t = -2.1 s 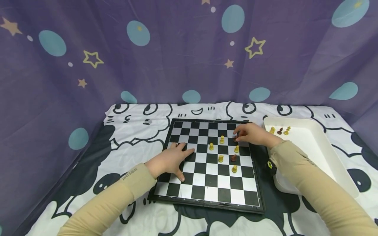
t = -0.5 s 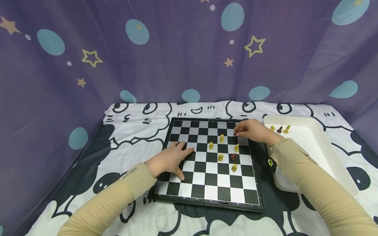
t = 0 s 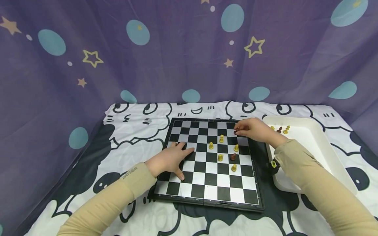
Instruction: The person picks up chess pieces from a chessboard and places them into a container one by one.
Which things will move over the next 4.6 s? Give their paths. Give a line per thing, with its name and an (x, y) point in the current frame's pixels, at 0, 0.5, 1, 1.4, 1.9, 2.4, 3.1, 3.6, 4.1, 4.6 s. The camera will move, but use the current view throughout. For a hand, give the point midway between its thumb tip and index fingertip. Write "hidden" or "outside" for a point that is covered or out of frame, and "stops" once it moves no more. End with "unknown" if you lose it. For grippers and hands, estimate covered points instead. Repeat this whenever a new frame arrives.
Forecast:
dark brown chess pawn: (236, 132) (238, 135) (250, 134) (266, 128) (284, 126) (295, 126) (293, 130) stops
right hand: (232, 132) (235, 134) (246, 134) (261, 129) (280, 125) (290, 125) (289, 129) stops

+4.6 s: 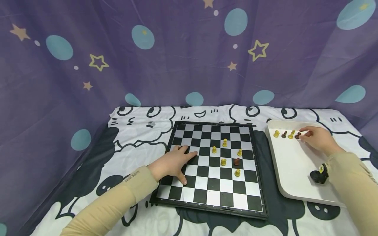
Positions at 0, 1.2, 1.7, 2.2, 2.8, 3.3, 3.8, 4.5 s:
right hand: (296, 134) (286, 134) (275, 135) (257, 133) (239, 139) (234, 147) (234, 153) (233, 154)

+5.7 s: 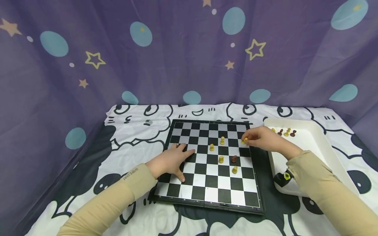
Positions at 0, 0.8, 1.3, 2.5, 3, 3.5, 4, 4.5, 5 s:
yellow chess pawn: (245, 140) (268, 131) (285, 129) (301, 133) (299, 134) stops
right hand: (239, 142) (262, 134) (279, 131) (296, 132) (295, 134) (295, 135) (298, 131) (296, 127) (288, 126)

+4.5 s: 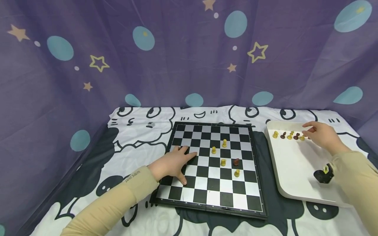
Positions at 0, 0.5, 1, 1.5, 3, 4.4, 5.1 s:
right hand: (299, 130) (291, 129) (279, 129) (262, 132) (228, 164) (229, 163) (230, 157)

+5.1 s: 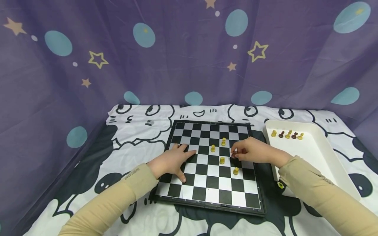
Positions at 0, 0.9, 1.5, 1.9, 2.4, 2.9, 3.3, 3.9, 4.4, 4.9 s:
dark brown chess piece: (234, 155) (245, 146) (258, 139) (269, 134) (278, 133) (277, 136) (275, 138) stops
right hand: (229, 156) (241, 146) (254, 140) (265, 135) (273, 133) (273, 136) (271, 138) stops

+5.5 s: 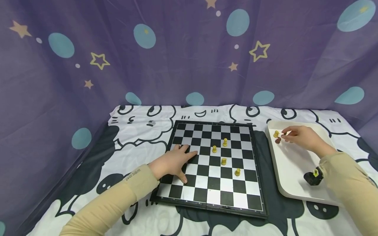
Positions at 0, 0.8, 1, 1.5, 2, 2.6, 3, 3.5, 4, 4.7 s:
yellow chess pawn: (237, 172) (237, 172) (237, 172) (237, 172) (237, 172) (237, 173) (237, 171) (237, 172) (237, 171) (236, 157)
right hand: (277, 136) (269, 133) (264, 134) (246, 144) (233, 158) (231, 171) (231, 174) (232, 174) (232, 174) (230, 160)

